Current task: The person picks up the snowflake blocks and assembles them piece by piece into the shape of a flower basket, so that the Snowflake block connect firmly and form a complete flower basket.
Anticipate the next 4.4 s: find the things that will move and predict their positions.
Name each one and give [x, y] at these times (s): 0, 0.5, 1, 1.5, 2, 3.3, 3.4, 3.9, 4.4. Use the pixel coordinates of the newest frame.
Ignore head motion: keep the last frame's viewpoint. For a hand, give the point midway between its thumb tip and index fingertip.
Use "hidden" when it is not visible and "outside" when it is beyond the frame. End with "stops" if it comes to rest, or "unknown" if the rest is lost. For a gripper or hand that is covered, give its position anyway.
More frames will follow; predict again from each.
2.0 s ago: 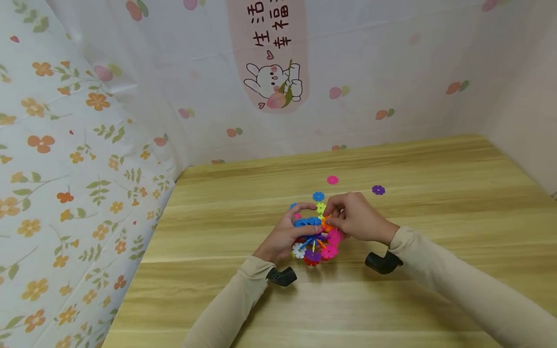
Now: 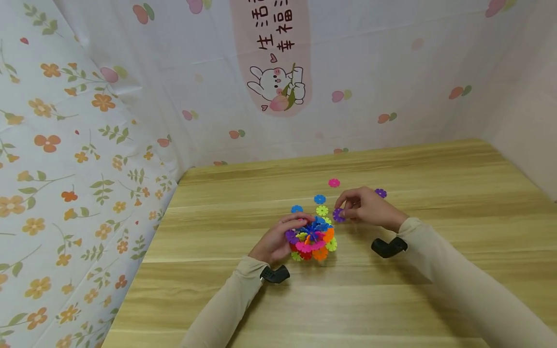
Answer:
multicolored snowflake block basket: [311, 239] [312, 238] [314, 240] [317, 240] [305, 244] [307, 252] [307, 252] [309, 254] [312, 251]
orange snowflake block: [329, 235] [330, 236] [333, 240] [337, 237] [324, 246] [323, 255] [323, 254] [326, 259] [328, 259]
purple snowflake block: [339, 215] [331, 220] [330, 226] [330, 227] [322, 232] [324, 237] [324, 238] [328, 243] [331, 244]
yellow snowflake block: [326, 221] [326, 221] [326, 221] [326, 221] [326, 221] [322, 222] [320, 223] [317, 229] [319, 230]
left hand: [311, 221] [312, 221] [315, 224] [320, 223] [310, 227] [313, 228] [312, 228] [315, 232] [318, 225]
right hand: [343, 214] [334, 219] [331, 219] [333, 222] [330, 213] [323, 219] [321, 221] [319, 230] [323, 230]

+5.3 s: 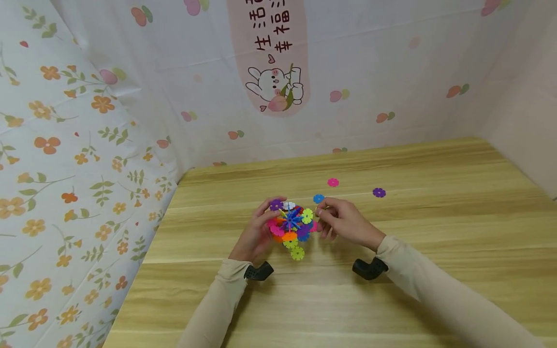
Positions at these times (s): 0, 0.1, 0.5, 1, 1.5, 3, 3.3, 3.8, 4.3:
multicolored snowflake block basket: [291, 223] [285, 221] [287, 222] [292, 227] [298, 231] [309, 238] [307, 239] [301, 231] [294, 241]
orange snowflake block: [290, 237] [284, 233] [284, 234] [287, 240] [293, 245] [307, 251] [305, 253] [296, 245] [284, 255]
purple snowflake block: [304, 230] [298, 226] [299, 227] [303, 238] [309, 242] [322, 247] [320, 249] [311, 243] [300, 258]
yellow snowflake block: [306, 216] [301, 211] [302, 214] [308, 222] [316, 228] [327, 234] [324, 235] [318, 229] [310, 247]
pink snowflake block: [314, 227] [314, 227] [312, 226] [316, 228] [323, 214] [320, 222] [318, 223] [314, 217] [312, 233]
left hand: [285, 205] [280, 201] [279, 198] [287, 203] [296, 208] [310, 214] [310, 215] [297, 213] [297, 222]

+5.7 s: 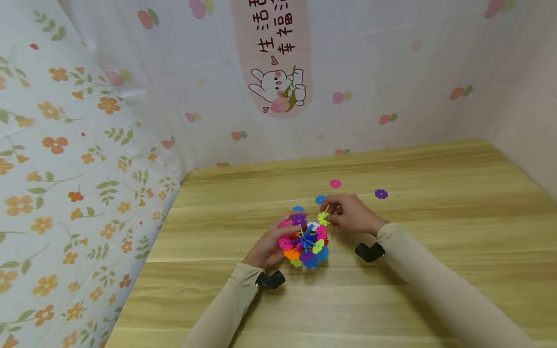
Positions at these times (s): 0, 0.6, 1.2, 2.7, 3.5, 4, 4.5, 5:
multicolored snowflake block basket: [304, 243] [307, 243] [308, 243] [325, 226] [404, 218] [417, 216] [406, 213] [406, 213]
orange snowflake block: [292, 254] [293, 256] [294, 255] [311, 236] hidden hidden hidden hidden
purple snowflake block: [307, 257] [309, 259] [311, 260] [327, 241] hidden hidden hidden hidden
yellow snowflake block: [318, 246] [320, 248] [322, 250] [341, 233] hidden hidden hidden hidden
pink snowflake block: [321, 233] [325, 234] [326, 236] hidden [425, 217] [426, 214] [427, 212] [429, 209]
yellow snowflake block: [323, 218] [317, 219] [316, 222] [337, 209] [414, 203] [432, 203] [425, 201] [418, 199]
left hand: [307, 219] [310, 221] [311, 220] [318, 203] [391, 211] [340, 220] [291, 252] [300, 255]
right hand: [328, 217] [321, 217] [320, 223] [336, 213] [415, 213] [434, 204] [384, 183] [322, 201]

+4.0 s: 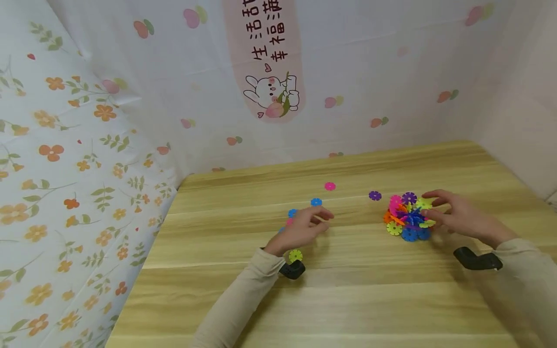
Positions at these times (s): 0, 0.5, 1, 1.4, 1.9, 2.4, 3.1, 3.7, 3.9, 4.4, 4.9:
multicolored snowflake block basket: [409, 217] [398, 213] stops
yellow snowflake block: [423, 204] [416, 202] [410, 200] stops
yellow snowflake block: [295, 256] [295, 256] [294, 256] [298, 243] [304, 225] [305, 224] [302, 227] [276, 214] [278, 216] [285, 218] [295, 224]
blue snowflake block: [316, 202] [316, 202] [313, 202] [322, 215] [318, 226] [318, 222] [311, 226] [287, 216] [289, 218] [296, 220] [305, 226]
yellow snowflake block: [292, 236] [292, 236] [292, 236] [292, 236] hidden hidden hidden [289, 236] [293, 239] [308, 222] [314, 222]
left hand: [335, 222] [287, 254] [296, 257] [300, 239] [309, 225] [310, 223] [308, 228] [283, 215] [284, 218] [292, 220] [302, 225]
right hand: [425, 204] [376, 185] [316, 203] [323, 219] [321, 226] [319, 221] [312, 224] [295, 235] [298, 240] [313, 227] [318, 227]

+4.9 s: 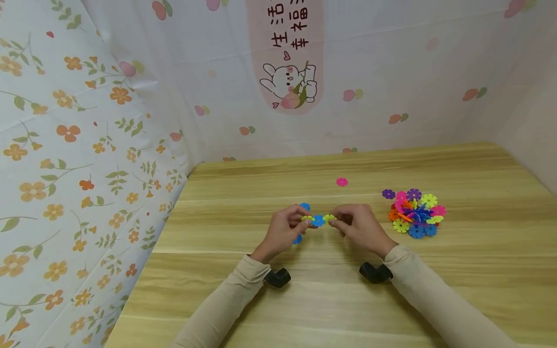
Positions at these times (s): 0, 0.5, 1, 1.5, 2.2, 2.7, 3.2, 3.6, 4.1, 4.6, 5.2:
yellow snowflake block: [307, 219] [305, 219] [296, 224] [280, 212] [287, 216] [296, 219] [295, 223] [297, 226] [281, 219] [286, 222] [292, 224]
blue snowflake block: [318, 221] [314, 222] [305, 223] hidden hidden [303, 214] hidden hidden hidden hidden hidden
yellow snowflake block: [329, 218] [325, 221] [314, 221] [298, 205] [306, 210] [314, 213] [314, 219] [316, 221] [295, 211] [295, 209] [300, 216]
blue snowflake block: [298, 239] [298, 239] [298, 239] [298, 239] [320, 240] [328, 217] [325, 224] [326, 227] [308, 214] [307, 213] [312, 217]
pink snowflake block: [303, 219] [303, 219] [303, 219] [303, 219] [303, 219] [303, 219] [303, 219] [303, 219] [303, 219] [307, 220] [328, 218]
left hand: [315, 220] [313, 221] [317, 221] [302, 207] [311, 211] [319, 216] [320, 221] [322, 224] [302, 212] [303, 210] [318, 219]
right hand: [331, 223] [327, 226] [318, 225] [300, 239] [319, 242] [331, 215] [327, 220] [327, 223] [312, 212] [304, 216] [332, 219]

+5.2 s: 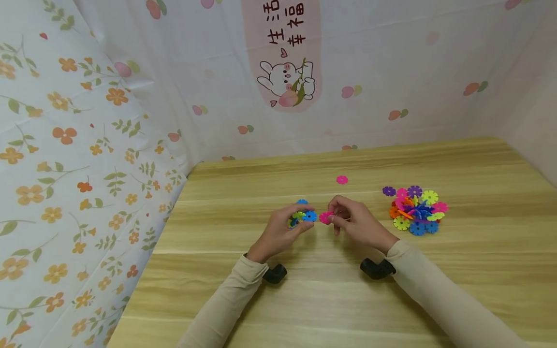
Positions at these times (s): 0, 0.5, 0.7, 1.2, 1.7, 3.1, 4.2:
yellow snowflake block: [292, 223] [294, 226] hidden hidden hidden [291, 233] [282, 232]
yellow snowflake block: [298, 216] [299, 219] [298, 220] [301, 222] [287, 214] [289, 214] [278, 214]
blue snowflake block: [310, 217] [310, 220] [310, 220] [310, 221] [296, 212] [298, 211] [287, 208]
pink snowflake block: [326, 217] [323, 220] [321, 219] [321, 221] [307, 211] [308, 208] [294, 205]
blue snowflake block: [294, 226] [294, 226] [294, 226] [294, 226] [294, 226] [322, 213] [306, 207]
left hand: [317, 218] [319, 222] [320, 222] [323, 221] [309, 213] [313, 212] [302, 207]
right hand: [331, 218] [329, 222] [327, 221] [326, 223] [311, 217] [325, 211] [313, 205]

